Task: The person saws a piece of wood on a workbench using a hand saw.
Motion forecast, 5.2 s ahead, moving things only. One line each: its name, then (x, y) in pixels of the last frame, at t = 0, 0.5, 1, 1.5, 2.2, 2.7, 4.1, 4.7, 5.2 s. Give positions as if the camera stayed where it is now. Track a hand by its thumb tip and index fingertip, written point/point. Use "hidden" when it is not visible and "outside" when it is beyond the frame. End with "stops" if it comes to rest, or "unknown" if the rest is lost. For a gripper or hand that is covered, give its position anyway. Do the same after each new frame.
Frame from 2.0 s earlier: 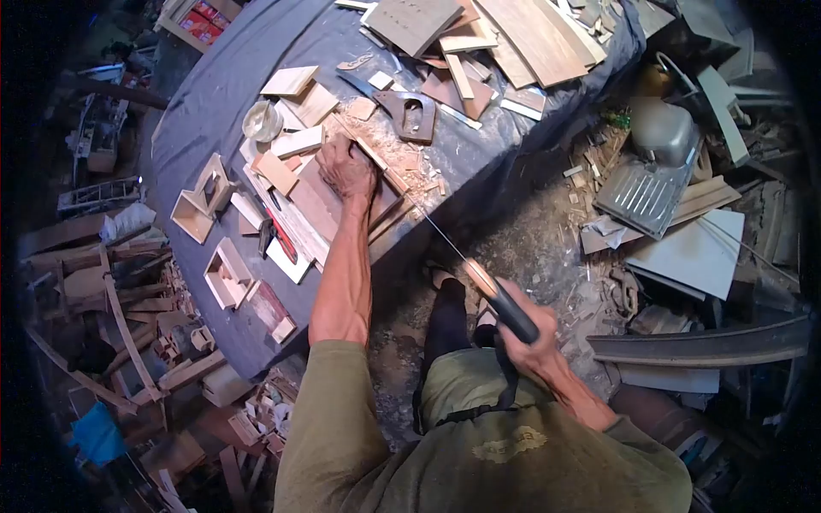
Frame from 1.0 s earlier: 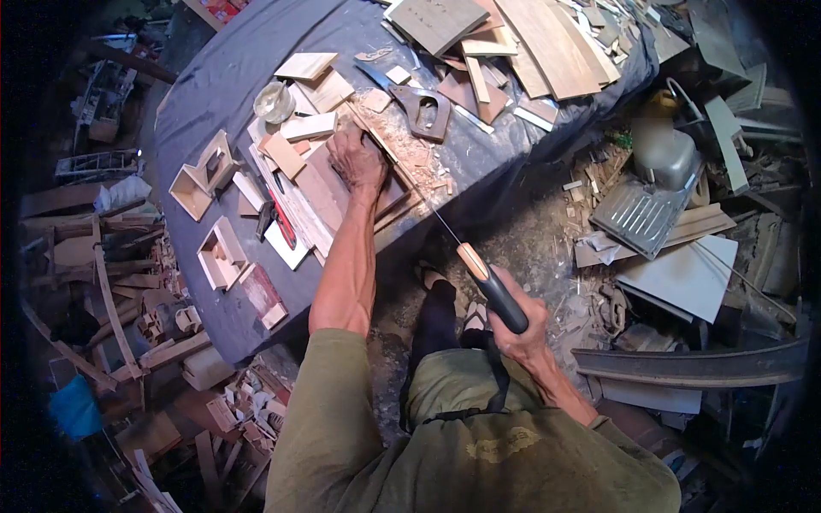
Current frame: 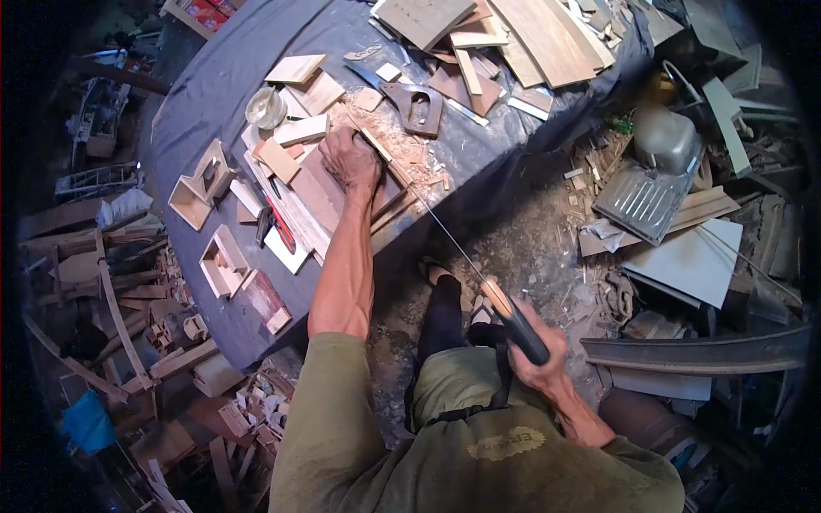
hand saw with black and orange handle: (485, 281) (486, 281) (459, 243) (448, 232) (486, 280) (475, 269) (478, 282) (461, 257) (448, 234)
right hand: (513, 332)/(518, 296) (520, 336)/(518, 300) (498, 305)/(497, 263) (482, 294)/(485, 247) (511, 338)/(513, 299) (504, 329)/(506, 289) (505, 337)/(509, 297) (497, 326)/(497, 278) (483, 302)/(485, 253)

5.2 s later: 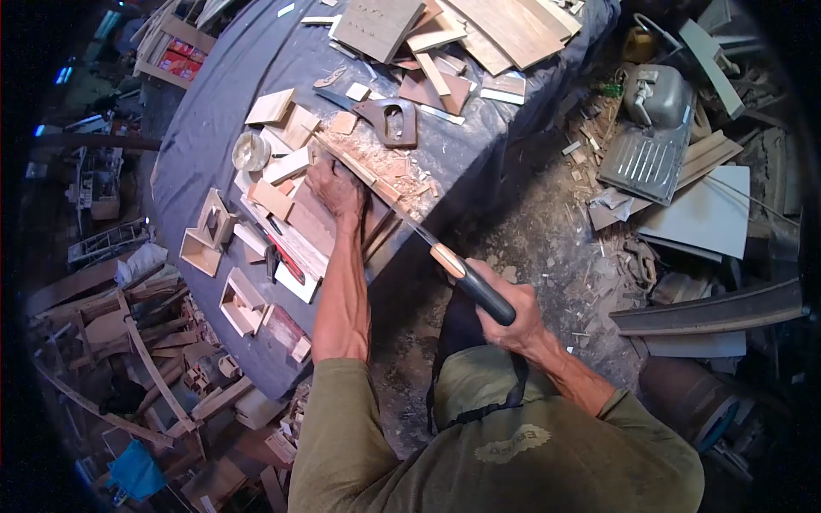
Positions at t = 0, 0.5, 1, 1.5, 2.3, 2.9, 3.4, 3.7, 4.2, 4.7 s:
hand saw with black and orange handle: (435, 245) (435, 244) (490, 219) (478, 242) (473, 259) (466, 276) (439, 240) (438, 240) (455, 261) (438, 247)
left hand: (336, 166)/(333, 157) (361, 194)/(321, 162) (366, 195)/(312, 158) (346, 175)/(318, 162) (337, 169)/(325, 157) (339, 166)/(327, 158) (338, 164)/(332, 163) stops
right hand: (482, 305)/(474, 257) (476, 302)/(471, 257) (518, 295)/(523, 248) (515, 306)/(516, 262) (519, 322)/(511, 277) (514, 332)/(505, 288) (484, 299)/(479, 250) (482, 297)/(476, 251) (500, 319)/(492, 276) (486, 307)/(474, 266)

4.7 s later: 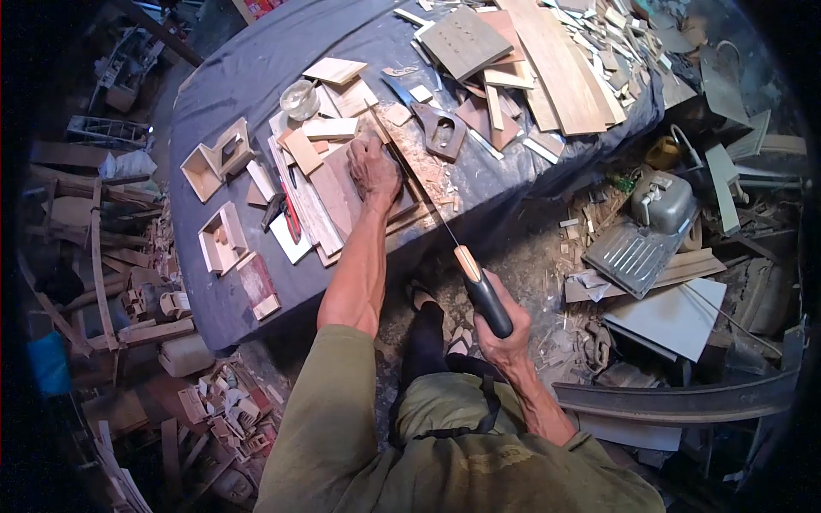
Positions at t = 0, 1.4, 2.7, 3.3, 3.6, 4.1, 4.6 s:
hand saw with black and orange handle: (459, 248) (487, 304) (478, 279) (483, 285) (489, 296) (492, 300) (456, 241)
right hand: (483, 316)/(486, 274) (500, 361)/(512, 325) (499, 339)/(504, 303) (503, 342)/(509, 305) (507, 353)/(510, 318) (506, 352)/(512, 318) (475, 303)/(485, 260)

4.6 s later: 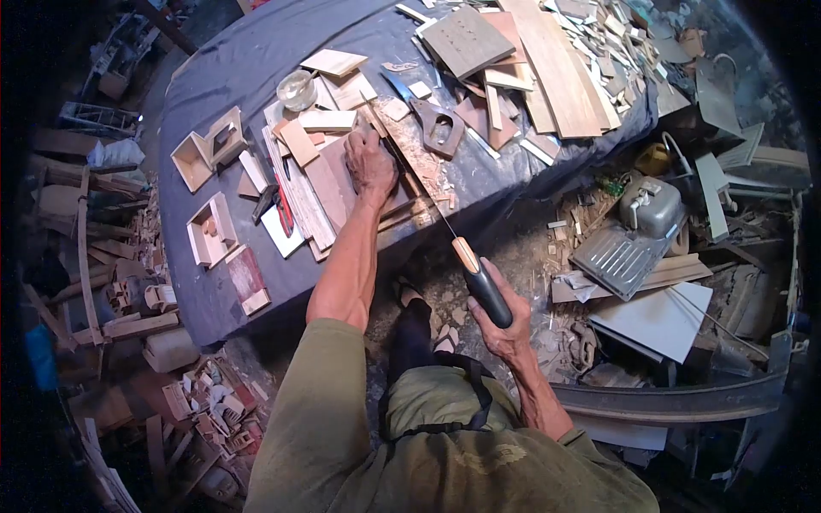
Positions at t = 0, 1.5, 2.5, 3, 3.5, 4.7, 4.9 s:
hand saw with black and orange handle: (457, 239) (489, 299) (482, 280) (462, 243) (457, 236) (461, 249) (485, 295)
right hand: (474, 301)/(485, 258) (504, 356)/(512, 318) (501, 340)/(507, 299) (483, 313)/(489, 272) (478, 304)/(483, 259) (480, 311)/(486, 272) (494, 340)/(505, 303)

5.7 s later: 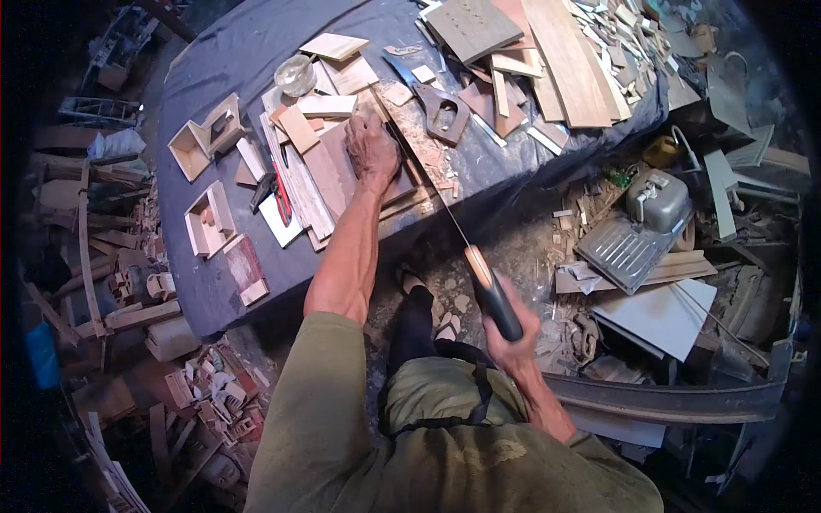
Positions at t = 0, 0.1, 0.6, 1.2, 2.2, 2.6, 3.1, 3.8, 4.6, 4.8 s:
hand saw with black and orange handle: (470, 246) (487, 285) (488, 276) (461, 226) (496, 288) (496, 287) (496, 282) (486, 272) (483, 276) (478, 257)
right hand: (491, 317)/(498, 273) (503, 338)/(511, 299) (509, 341)/(515, 299) (486, 298)/(491, 251) (512, 348)/(521, 304) (512, 347)/(522, 301) (514, 347)/(523, 304) (508, 343)/(516, 298) (502, 347)/(509, 305) (497, 324)/(503, 279)

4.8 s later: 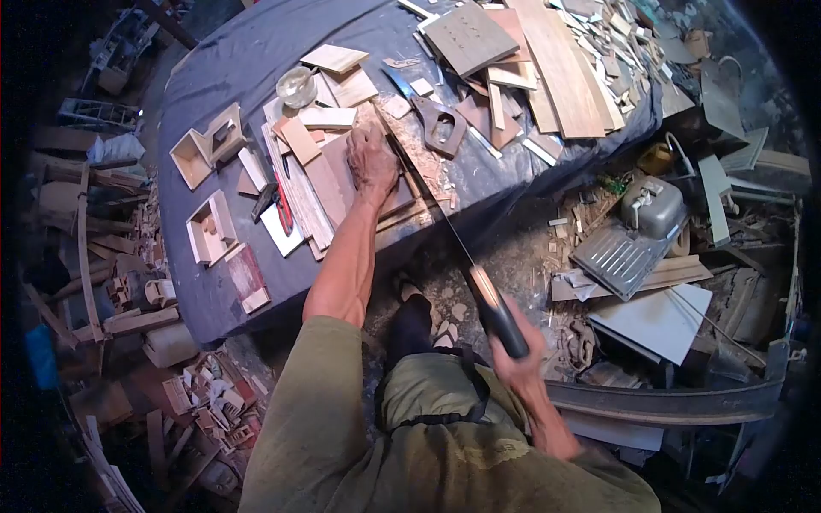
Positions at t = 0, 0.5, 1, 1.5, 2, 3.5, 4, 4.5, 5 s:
hand saw with black and orange handle: (475, 267) (462, 248) (469, 264) (482, 295) (489, 310) (450, 245) (448, 240) stops
right hand: (493, 331)/(499, 287) (481, 314)/(488, 273) (487, 329)/(495, 291) (496, 354)/(504, 315) (499, 360)/(508, 323) (468, 310)/(478, 267) (467, 308)/(475, 265) (470, 301)/(477, 257) (473, 303)/(477, 259)

